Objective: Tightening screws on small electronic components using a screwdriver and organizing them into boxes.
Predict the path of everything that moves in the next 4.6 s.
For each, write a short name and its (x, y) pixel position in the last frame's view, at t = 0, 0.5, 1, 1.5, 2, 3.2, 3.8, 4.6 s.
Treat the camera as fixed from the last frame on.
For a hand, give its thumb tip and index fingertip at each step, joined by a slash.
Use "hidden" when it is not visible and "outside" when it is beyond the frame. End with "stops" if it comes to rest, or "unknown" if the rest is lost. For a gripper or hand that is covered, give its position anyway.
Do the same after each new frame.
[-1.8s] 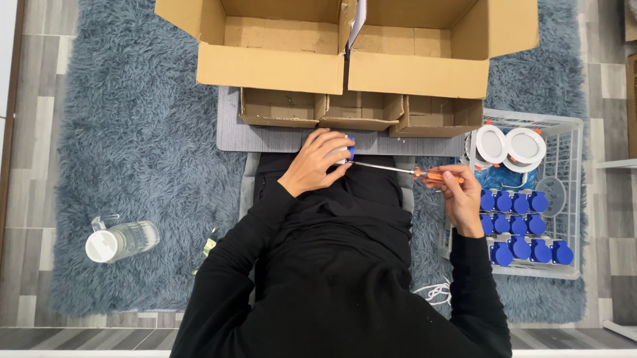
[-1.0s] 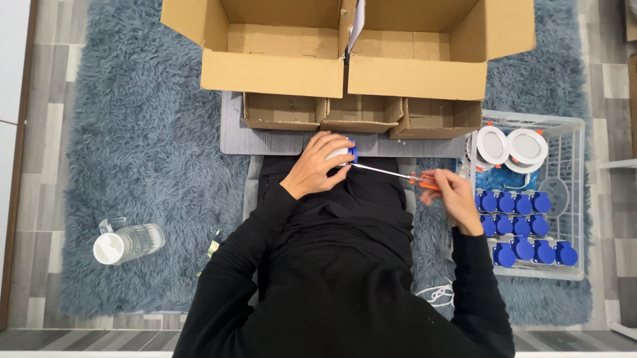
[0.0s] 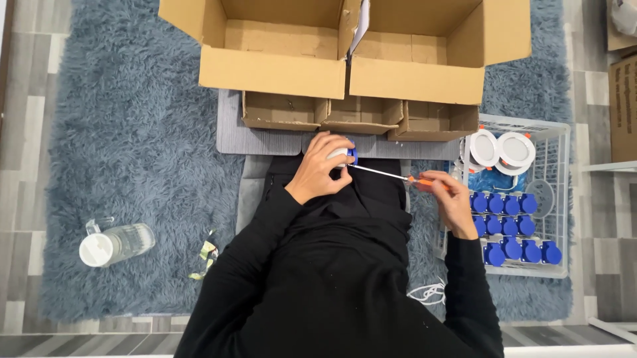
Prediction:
orange-handled screwdriver: (410, 180) (410, 179) (412, 179) (415, 182) (416, 182) (346, 203) (341, 203) (341, 202)
left hand: (347, 167)/(353, 161) (347, 168)/(354, 161) (347, 167)/(354, 162) (353, 165)/(354, 160) (354, 162)/(359, 158) (273, 114)/(273, 115) (348, 170)/(366, 146) (343, 168)/(352, 144)
right hand: (432, 180)/(424, 175) (429, 185)/(430, 174) (432, 184)/(433, 174) (438, 182)/(432, 178) (439, 184)/(433, 180) (362, 206)/(359, 198) (356, 210)/(352, 202) (357, 208)/(353, 201)

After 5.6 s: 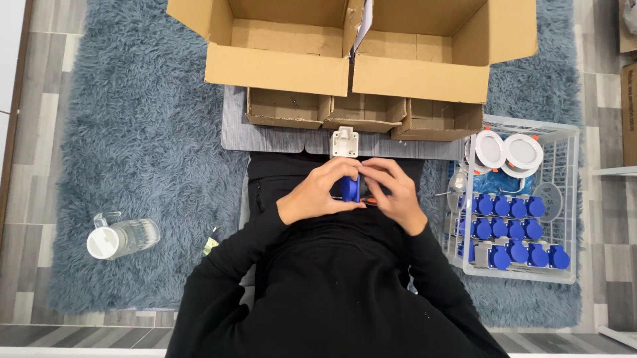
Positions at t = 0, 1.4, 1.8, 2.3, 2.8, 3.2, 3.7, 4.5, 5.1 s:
orange-handled screwdriver: (368, 201) (358, 199) (365, 200) (382, 188) (382, 184) (382, 185) (377, 187) stops
blue socket with flip lid and black terminal block: (350, 187) (304, 148) (296, 149) (309, 154) (311, 154) (305, 159) stops
left hand: (363, 204)/(355, 180) (290, 146)/(307, 128) (273, 138)/(295, 129) (290, 144)/(312, 140) (324, 153)/(320, 141) (322, 156)/(319, 150) (319, 149)/(317, 156) (315, 149)/(314, 155) (320, 146)/(316, 151)
right hand: (365, 176)/(359, 167) (373, 202)/(372, 191) (374, 207)/(372, 200) (386, 196)/(385, 184) (385, 190)/(386, 180) (389, 191)/(393, 180) (382, 195)/(381, 180) (376, 201)/(373, 187) (380, 199)/(377, 186)

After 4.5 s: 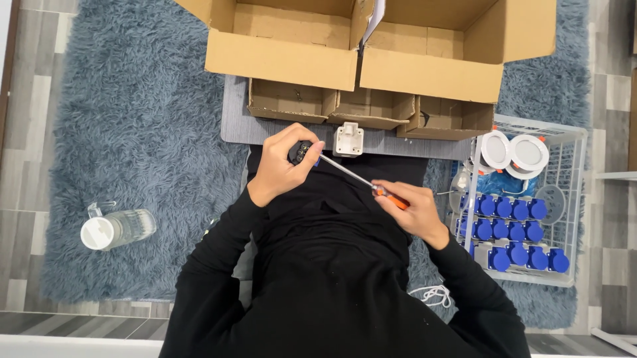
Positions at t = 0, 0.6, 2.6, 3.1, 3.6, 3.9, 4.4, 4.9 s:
orange-handled screwdriver: (375, 188) (380, 186) hidden hidden hidden (492, 209) (403, 196) (401, 195)
blue socket with flip lid and black terminal block: (303, 153) (305, 149) (491, 330) (474, 326) (451, 264) (362, 165) (326, 145) (327, 154)
left hand: (320, 141)/(318, 147) (325, 138)/(320, 143) (498, 319)/(510, 344) (480, 316)/(492, 341) (444, 287)/(470, 274) (378, 192)/(377, 156) (344, 150)/(342, 135) (339, 164)/(341, 151)

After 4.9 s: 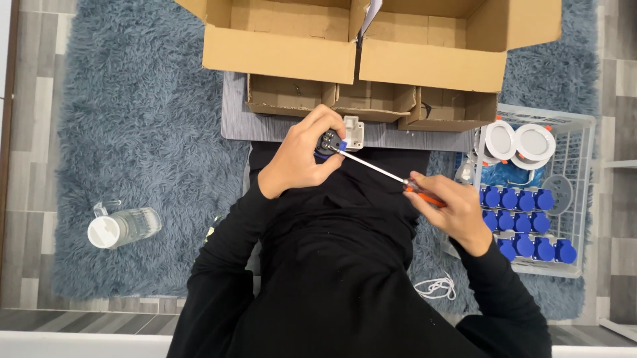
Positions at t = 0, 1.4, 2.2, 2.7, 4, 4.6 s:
orange-handled screwdriver: (406, 184) (365, 186) (350, 189) (343, 201) (329, 156) (329, 156)
blue socket with flip lid and black terminal block: (329, 144) (300, 140) (358, 333) (360, 324) (354, 173) (354, 177)
left hand: (342, 154)/(344, 140) (318, 118)/(309, 143) (384, 291)/(373, 275) (353, 332)/(361, 324) (337, 151)/(359, 162) (334, 153)/(355, 175)
right hand: (409, 192)/(412, 176) (367, 196)/(366, 182) (354, 197)/(352, 189) (344, 204)/(340, 194) (344, 189)/(360, 156) (385, 184)/(370, 169)

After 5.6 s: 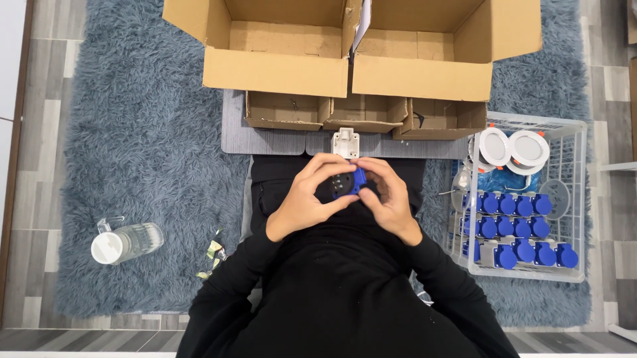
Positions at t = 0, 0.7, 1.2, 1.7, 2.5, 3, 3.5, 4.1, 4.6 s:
blue socket with flip lid and black terminal block: (347, 182) (345, 173) (339, 137) (274, 23) (242, 30) stops
left hand: (353, 197)/(353, 167) (355, 190)/(356, 158) (333, 125)/(353, 121) (281, 34)/(275, 20) (330, 176)/(329, 162) (345, 156)/(328, 126) (346, 157)/(330, 124) (348, 155)/(334, 124) (364, 157)/(339, 124)
right hand: (357, 188)/(357, 160) (371, 182)/(366, 165) (376, 181)/(368, 169) (370, 185)/(365, 176) (371, 185)/(373, 178) (392, 153)/(403, 139) (389, 153)/(391, 145) (389, 150)/(389, 150) (370, 146)/(369, 147)

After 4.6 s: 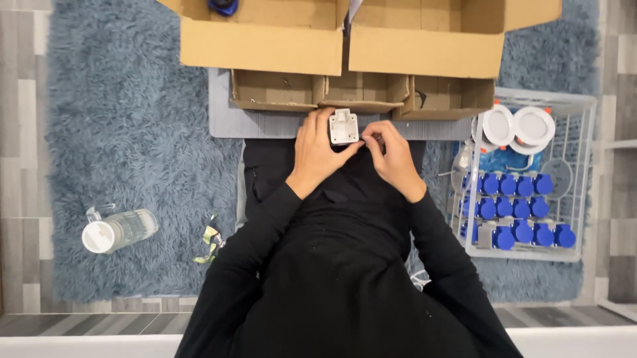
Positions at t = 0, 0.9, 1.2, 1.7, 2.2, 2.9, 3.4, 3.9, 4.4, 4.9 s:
white square socket base: (343, 127) (346, 138) (347, 136) (345, 137) (343, 137) (337, 136) stops
left hand: (360, 145)/(334, 108) (356, 152)/(350, 119) (353, 150)/(350, 119) (353, 151)/(349, 119) (352, 151)/(349, 119) (351, 150)/(341, 119) stops
right hand: (367, 134)/(366, 135) (370, 135)/(370, 130) (370, 134)/(369, 130) (366, 132)/(364, 130) (363, 134)/(360, 133) (348, 128)/(345, 127) (346, 123)/(339, 123) stops

